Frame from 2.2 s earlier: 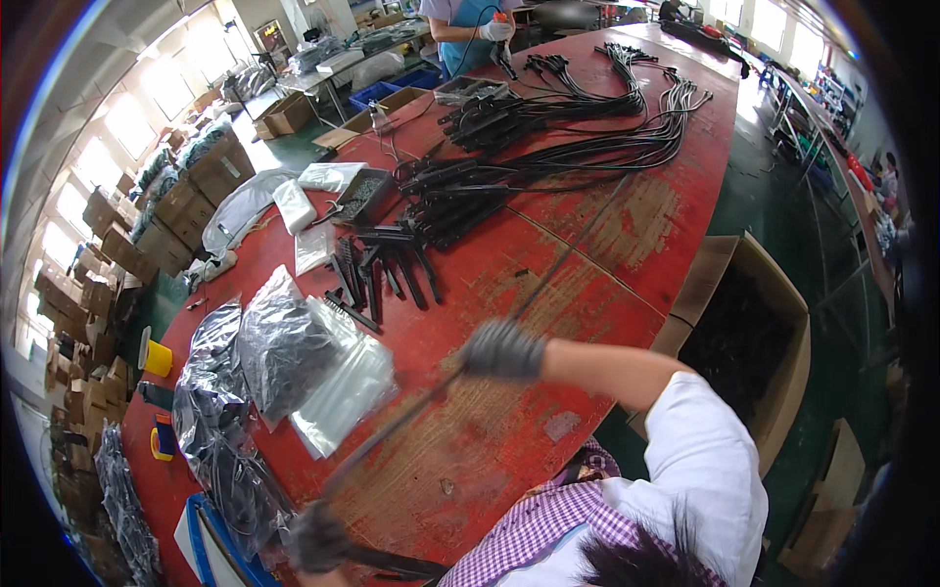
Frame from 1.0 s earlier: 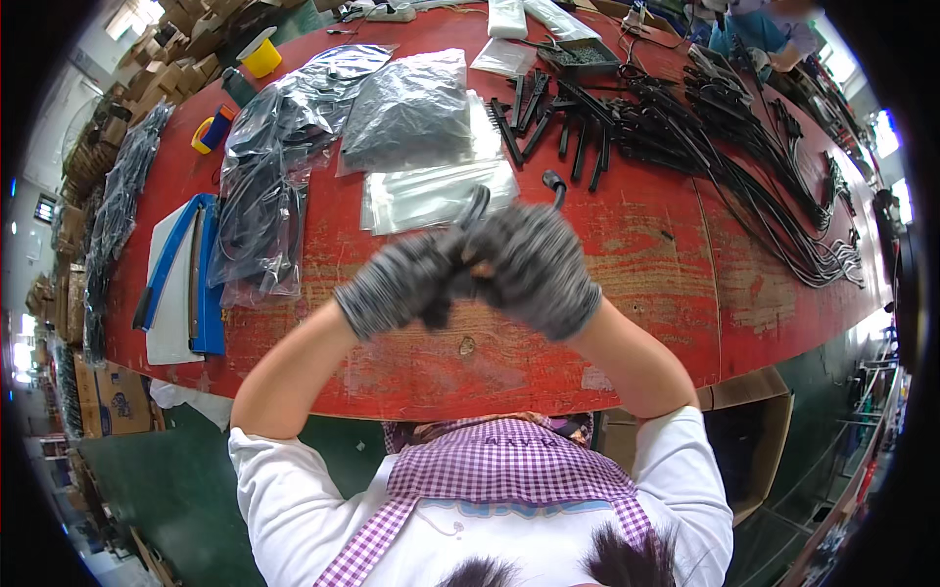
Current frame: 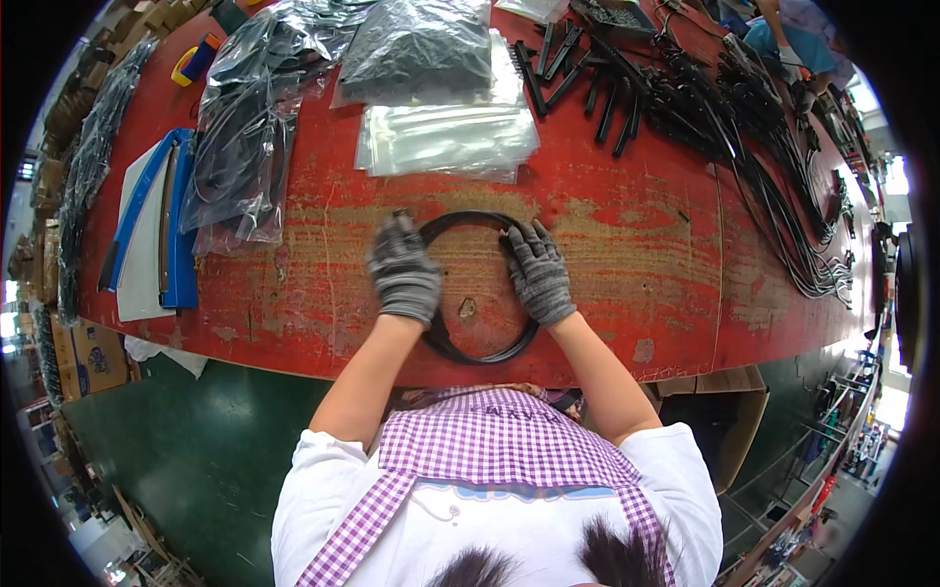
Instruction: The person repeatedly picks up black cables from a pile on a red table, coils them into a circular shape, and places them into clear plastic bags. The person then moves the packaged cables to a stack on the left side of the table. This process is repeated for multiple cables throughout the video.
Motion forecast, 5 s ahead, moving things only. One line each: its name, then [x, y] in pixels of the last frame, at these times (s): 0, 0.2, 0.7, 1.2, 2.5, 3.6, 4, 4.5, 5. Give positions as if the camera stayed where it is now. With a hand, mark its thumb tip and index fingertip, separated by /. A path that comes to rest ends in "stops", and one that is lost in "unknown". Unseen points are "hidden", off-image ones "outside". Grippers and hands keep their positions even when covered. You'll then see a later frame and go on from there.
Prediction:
black cable with clamp handle: [477, 286] [473, 293] [479, 293] [471, 294] [453, 312] [453, 312] [453, 312] [436, 331] [230, 180]
black wire brush hammer: [608, 110] [608, 110] [616, 100] [519, 248] [462, 302] [462, 302] [462, 302] [440, 327] [225, 179]
clear plastic bag: [446, 141] [446, 141] [446, 141] [446, 141] [434, 144] [466, 171] [479, 264] [453, 341] [228, 173]
left hand: [444, 261]/[417, 219] [479, 293]/[470, 236] [454, 288]/[432, 250] [455, 296]/[431, 252] [425, 166]/[429, 172] [401, 198]/[411, 169] [396, 353]/[402, 319] [295, 388]/[297, 367] [119, 245]/[117, 236]
right hand: [515, 257]/[517, 229] [510, 253]/[507, 226] [586, 132]/[615, 121] [541, 293]/[532, 269] [431, 140]/[446, 140] [534, 205]/[523, 170] [515, 368]/[505, 337] [591, 343]/[567, 322] [262, 253]/[240, 237]

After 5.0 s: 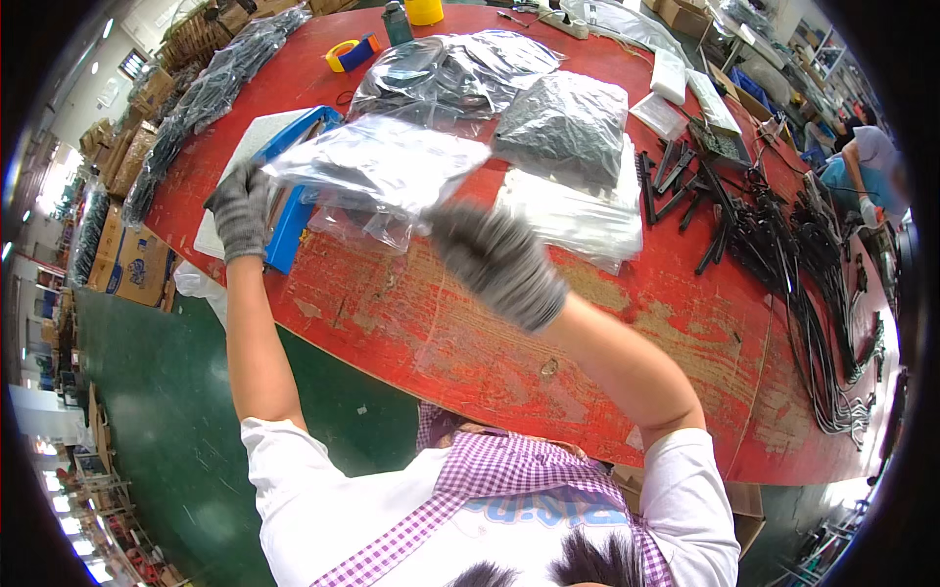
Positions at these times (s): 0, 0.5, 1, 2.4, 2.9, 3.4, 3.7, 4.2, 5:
black cable with clamp handle: [374, 176] [380, 157] stops
black cable with clamp handle: hidden hidden hidden [680, 363] [678, 365] [568, 378] [602, 347] [584, 344] [566, 355]
left hand: [263, 174]/[262, 166] [522, 330]/[530, 326] [573, 384]/[580, 382] [426, 219]/[440, 239] [492, 256]/[492, 276] [526, 252]/[522, 281] [582, 279]/[572, 305] [565, 429]/[561, 407] [571, 352]/[581, 306]
right hand: [453, 250]/[439, 229] [558, 351]/[553, 342] [757, 288]/[775, 282] [681, 382]/[691, 386] [613, 352]/[632, 350] [607, 408]/[616, 400] [624, 328]/[637, 320] [650, 328]/[629, 331] [602, 343]/[610, 319]

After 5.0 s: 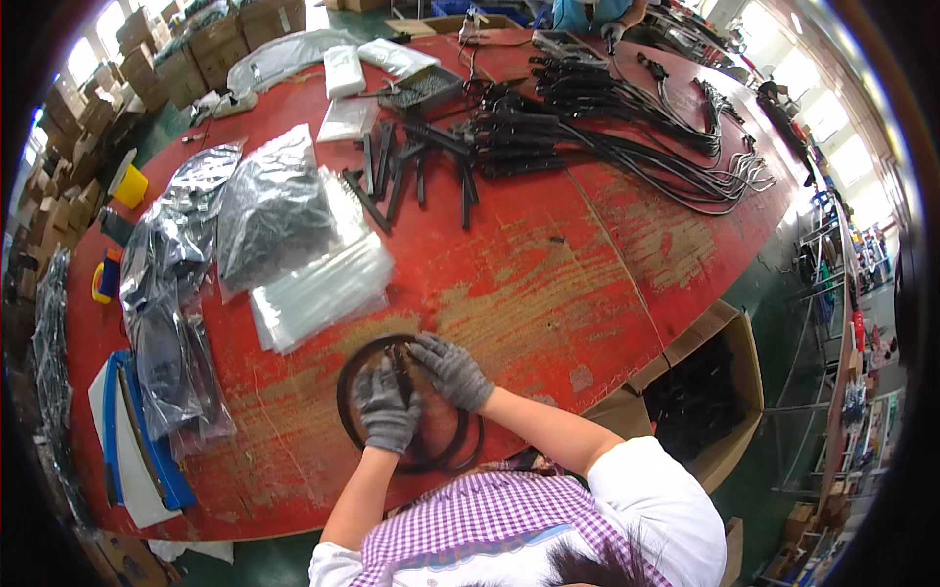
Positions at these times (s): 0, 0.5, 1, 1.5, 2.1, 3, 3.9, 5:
black cable with clamp handle: [408, 404] [401, 416] [403, 416] [408, 423] stops
black wire brush hammer: [468, 192] [474, 186] [416, 399] [401, 419] stops
clear plastic bag: [323, 293] [323, 293] [323, 293] [323, 293] [327, 294] [322, 303] [319, 313] [354, 316]
left hand: [412, 396]/[382, 357] [381, 416]/[349, 395] [383, 419]/[350, 395] [392, 428]/[357, 403] [372, 415]/[351, 396] [309, 328]/[314, 337] [336, 353]/[340, 361] [322, 371]/[324, 339]
right hand: [428, 367]/[416, 344] [461, 220]/[483, 212] [454, 444]/[442, 404] [366, 331]/[366, 323] [341, 294]/[346, 288] [332, 329]/[333, 315] [333, 292]/[331, 286] [438, 336]/[415, 314]

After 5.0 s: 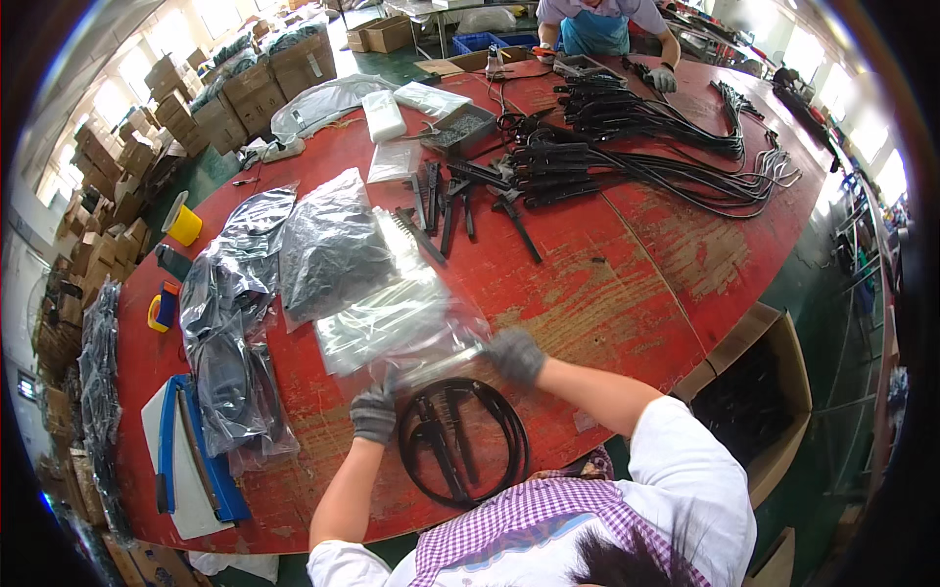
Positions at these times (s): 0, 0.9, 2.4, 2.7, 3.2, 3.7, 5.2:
black cable with clamp handle: [463, 442] [401, 506] [220, 394] stops
black wire brush hammer: [458, 433] [366, 529] hidden hidden hidden hidden hidden
clear plastic bag: [411, 345] [420, 499] [221, 397] stops
black cable with clamp handle: hidden hidden hidden [626, 177] [646, 266] [531, 371] [378, 406]
left hand: [382, 396]/[384, 367] [310, 538]/[306, 521] [492, 429]/[481, 426] [485, 430]/[476, 427] [479, 403]/[474, 403] [481, 421]/[492, 415] [377, 396]/[377, 382]
right hand: [490, 358]/[469, 339] [512, 423]/[475, 430] [569, 233]/[570, 215] [571, 197]/[575, 183] [606, 307]/[606, 292] [463, 480]/[452, 465] [387, 389]/[399, 360]

